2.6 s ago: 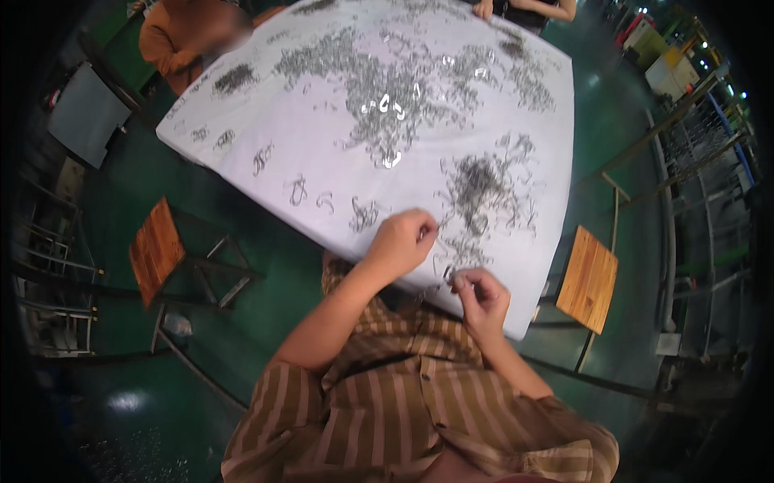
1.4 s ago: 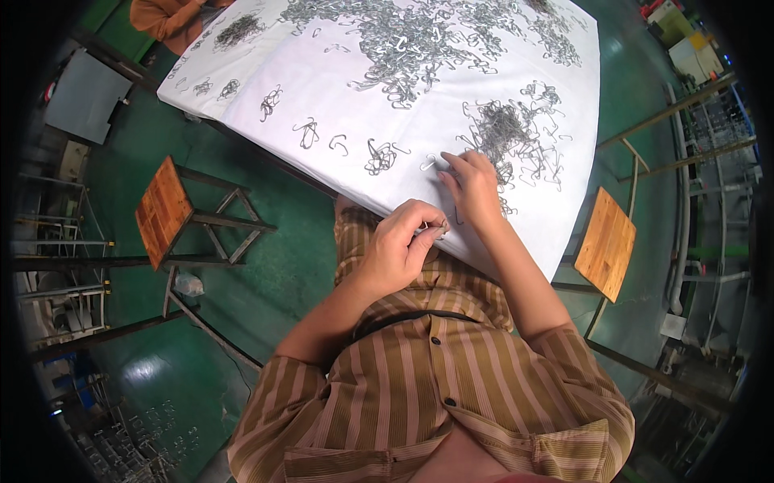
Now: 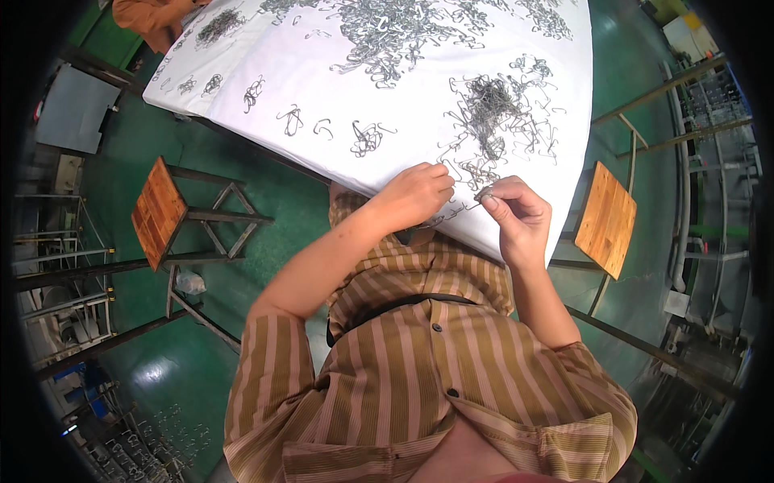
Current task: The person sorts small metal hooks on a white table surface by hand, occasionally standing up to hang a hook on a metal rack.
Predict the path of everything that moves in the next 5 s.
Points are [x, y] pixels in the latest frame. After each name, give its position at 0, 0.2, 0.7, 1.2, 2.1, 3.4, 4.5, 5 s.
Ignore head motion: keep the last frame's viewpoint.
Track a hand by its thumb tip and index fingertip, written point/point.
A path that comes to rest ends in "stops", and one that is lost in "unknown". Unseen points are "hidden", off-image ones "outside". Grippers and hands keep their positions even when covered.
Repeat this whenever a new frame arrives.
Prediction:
chain of linked metal hooks: [460, 209] [459, 210] [449, 206] [412, 201] hidden [131, 482] [127, 461] [137, 465]
left hand: [442, 198]/[442, 195] [438, 184]/[436, 184] [438, 188]/[436, 183] [418, 180]/[420, 171] unknown
right hand: [481, 202]/[485, 199] [483, 200]/[488, 196] [460, 199]/[465, 200] [454, 181]/[453, 174] [427, 208]/[407, 167] [437, 188]/[413, 151] [443, 182]/[417, 150] [439, 180]/[415, 150]

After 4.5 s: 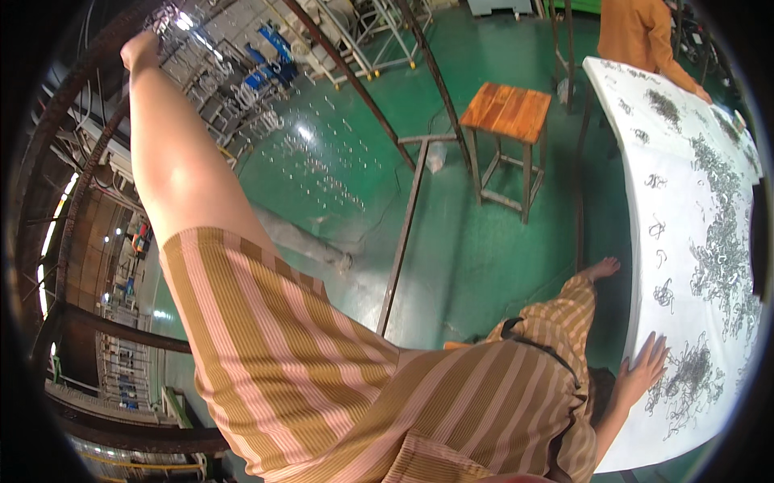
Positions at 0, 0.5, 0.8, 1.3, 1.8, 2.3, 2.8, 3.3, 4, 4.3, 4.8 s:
chain of linked metal hooks: [248, 109] [262, 119] [262, 119] [285, 148] [286, 145] [289, 146] [295, 137] [288, 139] [287, 146] hidden hidden
metal hook with wire link: hidden hidden hidden hidden hidden hidden hidden hidden hidden [458, 210] [550, 263]
left hand: [139, 38]/[140, 51] [159, 114]/[161, 118] [287, 194]/[286, 197] [356, 206]/[346, 204] [364, 203]/[360, 203] [375, 200]/[375, 199] [391, 190]/[392, 191] [377, 192]/[378, 192] [378, 173]/[380, 174] [459, 201]/[459, 199] [653, 334]/[658, 334]

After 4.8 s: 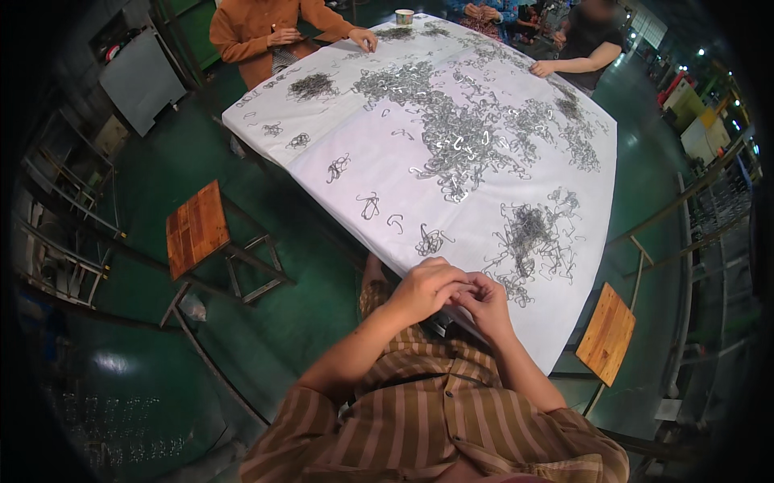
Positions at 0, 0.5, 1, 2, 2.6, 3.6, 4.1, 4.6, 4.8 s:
metal hook with wire link: [317, 333] [452, 278] [446, 270] [465, 288] [464, 282] [467, 275] stops
small tangle of silver hooks: hidden hidden [468, 210] [473, 202] [486, 195] [494, 206] [499, 215] [482, 221] [482, 216]
left hand: [457, 283]/[462, 279] [451, 271]/[450, 266] [441, 271]/[441, 267] [466, 279]/[464, 275] [466, 274]/[463, 269] [465, 267]/[466, 251] [473, 228]/[479, 221] [477, 226]/[476, 232] [469, 216]/[469, 225]
right hand: [452, 294]/[451, 283] [454, 284]/[455, 282] [471, 217]/[477, 210] [475, 202]/[478, 203] [488, 195]/[487, 194] [501, 207]/[498, 207] [503, 215]/[499, 214] [489, 217]/[489, 225] [492, 215]/[495, 223]

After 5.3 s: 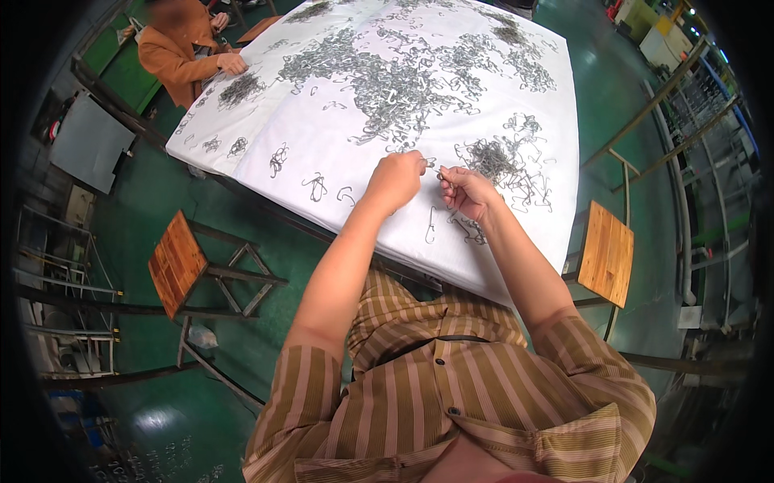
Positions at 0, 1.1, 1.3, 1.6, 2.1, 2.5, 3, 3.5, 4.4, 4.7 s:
small tangle of silver hooks: [437, 171] [434, 156] stops
left hand: [420, 164]/[417, 173] [427, 147]/[425, 148] [424, 144]/[418, 142] [420, 143]/[412, 143] [420, 142]/[411, 141] [422, 141]/[415, 138] [416, 157]/[414, 151] [414, 121]/[391, 94] [387, 64]/[368, 68] [431, 105]/[424, 93]
right hand: [440, 169]/[445, 176] [445, 158]/[442, 162] [439, 155]/[437, 160] [438, 153]/[437, 158] [438, 154]/[437, 159] [437, 149]/[435, 154] [455, 150]/[454, 144] [535, 148]/[555, 146] [533, 156]/[551, 150] [532, 155]/[549, 150]

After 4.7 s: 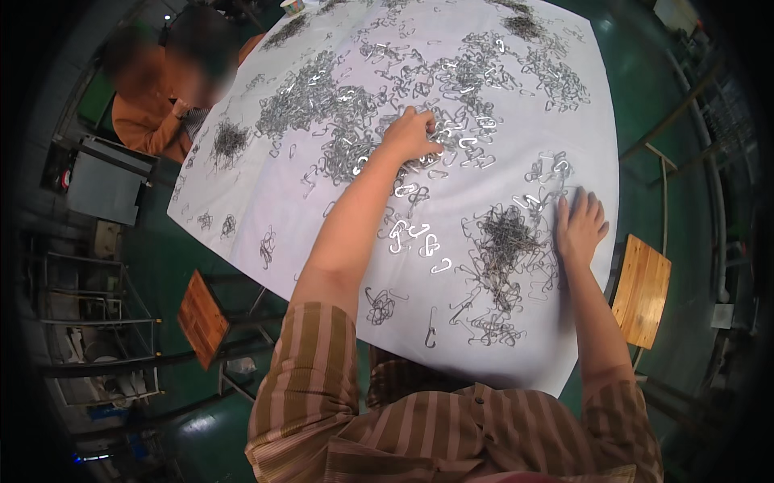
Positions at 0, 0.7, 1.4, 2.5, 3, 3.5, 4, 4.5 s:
bunch of silver hooks: hidden [431, 144] [532, 158] [537, 198] [531, 199] [522, 198] [544, 209] [535, 198]
left hand: [437, 147]/[427, 129] [434, 148]/[428, 132] [518, 158]/[528, 156] [531, 201]/[531, 183] [524, 195]/[529, 185] [518, 198]/[518, 184] [540, 207]/[544, 200] [527, 199]/[531, 192]

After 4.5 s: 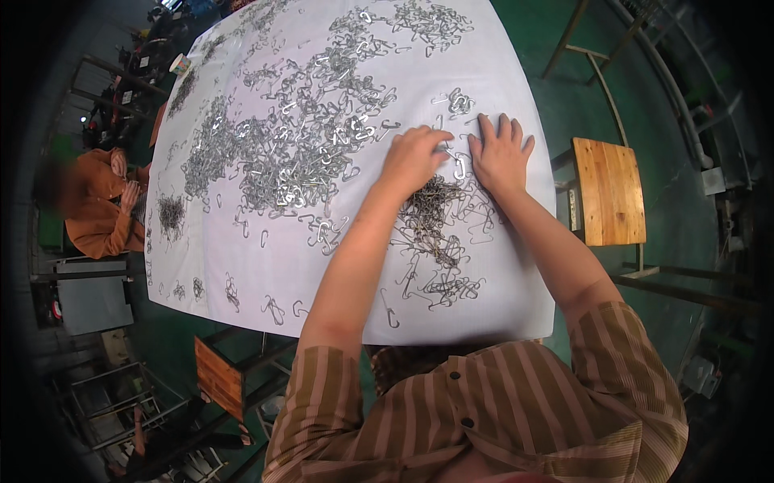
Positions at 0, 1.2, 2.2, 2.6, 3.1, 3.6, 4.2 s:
bunch of silver hooks: [444, 145] [315, 139] [340, 174] [355, 202] [355, 227] [313, 241] [315, 256]
left hand: [436, 150]/[438, 142] [318, 151]/[320, 141] [337, 182]/[335, 184] [344, 213]/[342, 205] [342, 232]/[343, 227] [305, 249]/[304, 244] [309, 265]/[308, 258]
right hand: [474, 139]/[486, 116] [475, 140]/[488, 117] [497, 102]/[503, 112] [360, 188]/[350, 189] [360, 215]/[364, 221] [316, 226]/[321, 233] [321, 245]/[328, 249]

